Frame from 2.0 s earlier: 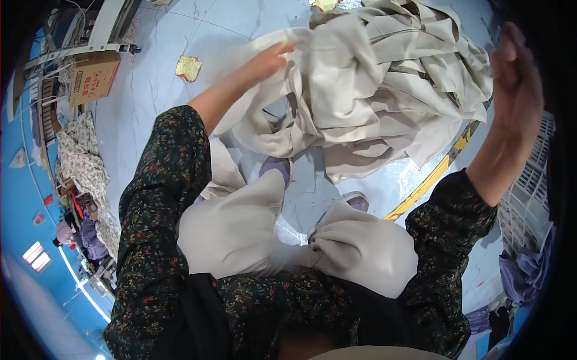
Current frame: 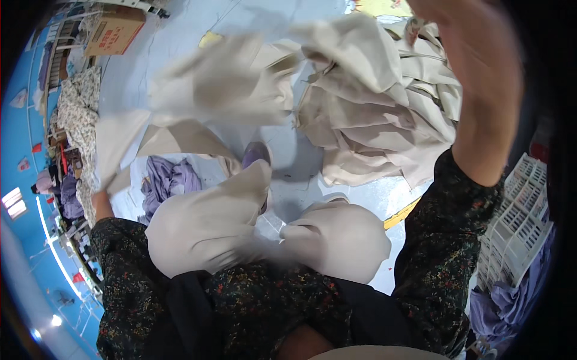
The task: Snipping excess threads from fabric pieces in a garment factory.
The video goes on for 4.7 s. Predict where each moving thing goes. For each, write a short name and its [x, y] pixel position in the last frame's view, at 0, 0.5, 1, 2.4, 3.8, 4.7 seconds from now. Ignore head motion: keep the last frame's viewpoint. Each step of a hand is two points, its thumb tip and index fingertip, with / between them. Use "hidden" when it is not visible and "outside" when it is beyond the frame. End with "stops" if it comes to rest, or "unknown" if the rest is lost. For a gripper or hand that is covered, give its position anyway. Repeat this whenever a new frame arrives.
small dark thread snips: hidden [322, 75] hidden [271, 147] [290, 82] [449, 114]
bunch of linked beige fabric pieces: [374, 99] [393, 87] [396, 91] [380, 103] [386, 84] [385, 93]
left hand: [113, 177]/[110, 181] [230, 84]/[224, 70] [273, 162]/[282, 150] [254, 149]/[250, 139] [243, 108]/[240, 105] [257, 66]/[257, 60]

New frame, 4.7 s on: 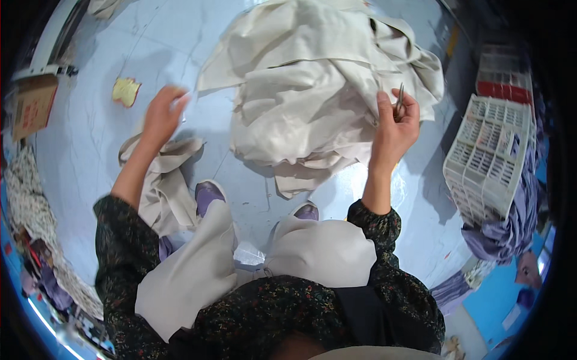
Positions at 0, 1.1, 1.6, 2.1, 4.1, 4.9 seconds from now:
small dark thread snips: [399, 102] [375, 84] [378, 38] [353, 51] [238, 119] [256, 109]
beige fabric panel: [164, 184] [164, 184] [164, 184] [155, 198] [149, 173] [183, 124]
left hand: [182, 104]/[180, 97] [287, 74]/[283, 72] [193, 147]/[184, 140] [137, 112]/[142, 114] [189, 160]/[190, 154] [208, 152]/[198, 131]
right hand: [375, 94]/[382, 93] [381, 77]/[366, 79] [357, 71]/[368, 48] [338, 55]/[338, 46] [241, 114]/[243, 130] [486, 39]/[473, 25]

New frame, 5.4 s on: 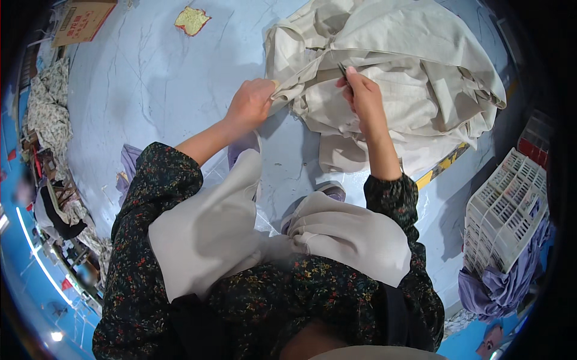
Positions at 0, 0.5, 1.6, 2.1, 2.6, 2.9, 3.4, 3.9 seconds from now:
small dark thread snips: [343, 72] [352, 49] hidden [350, 50] [275, 48] [275, 40] [216, 75] [207, 79]
beige fabric panel: [290, 67] [270, 78] [216, 48] [229, 81] [243, 79] [235, 73] [240, 79] [232, 72]
bunch of linked beige fabric pieces: [401, 85] [401, 85] hidden [408, 65] stops
left hand: [269, 98]/[269, 94] [256, 83]/[261, 74] [212, 27]/[209, 15] [232, 128]/[240, 124] [238, 50]/[236, 49] [238, 49]/[235, 50] [202, 96]/[201, 97] [206, 97]/[201, 97]
right hand: [351, 68]/[341, 85] [347, 34]/[342, 35] unknown

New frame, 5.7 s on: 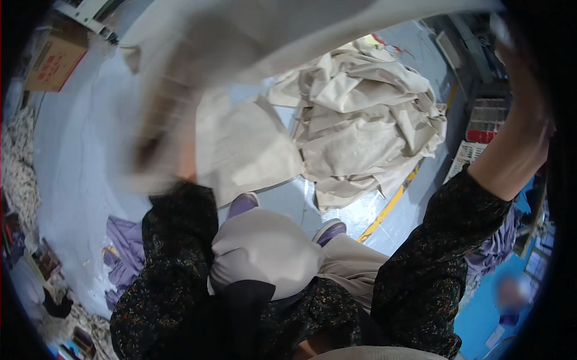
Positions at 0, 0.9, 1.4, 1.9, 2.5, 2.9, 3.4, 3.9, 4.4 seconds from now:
small dark thread snips: hidden hidden [280, 93] [281, 90] [209, 131] [205, 131] [270, 97] [293, 109] [316, 122]
beige fabric panel: [261, 40] [251, 148] [256, 143] [254, 141] [262, 148] [260, 146] [248, 160] [245, 141] [239, 136]
left hand: [181, 48]/[190, 32] [224, 127]/[223, 123] [239, 92]/[238, 85] [238, 94]/[232, 80] [198, 144]/[193, 141] [196, 146]/[191, 143] [195, 163]/[189, 165] [165, 150]/[166, 150] [169, 172]/[165, 173]
right hand: [515, 67]/[509, 73] [293, 125]/[293, 119] [285, 85]/[274, 98] [286, 85]/[276, 92] [210, 129]/[215, 141] [205, 127]/[211, 139] [255, 98]/[267, 92] [314, 101]/[325, 99] [306, 124]/[316, 123]

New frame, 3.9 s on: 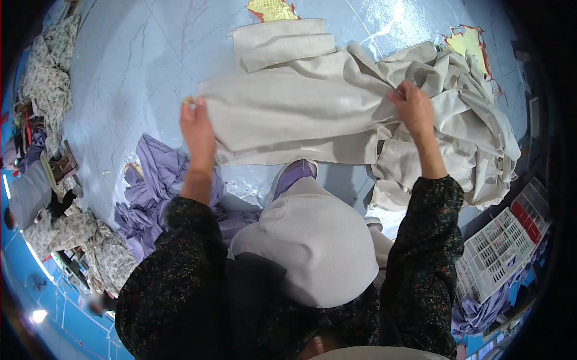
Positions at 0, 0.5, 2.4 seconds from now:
small dark thread snips: [367, 92] [387, 115] hidden
beige fabric panel: [298, 106] [288, 96] [196, 81]
bunch of linked beige fabric pieces: [455, 130] [455, 130] [413, 132]
left hand: [200, 100]/[201, 99] [199, 122]/[193, 122] [350, 177]/[372, 164]
right hand: [391, 92]/[402, 93] [376, 113]/[385, 116] [437, 58]/[431, 54]

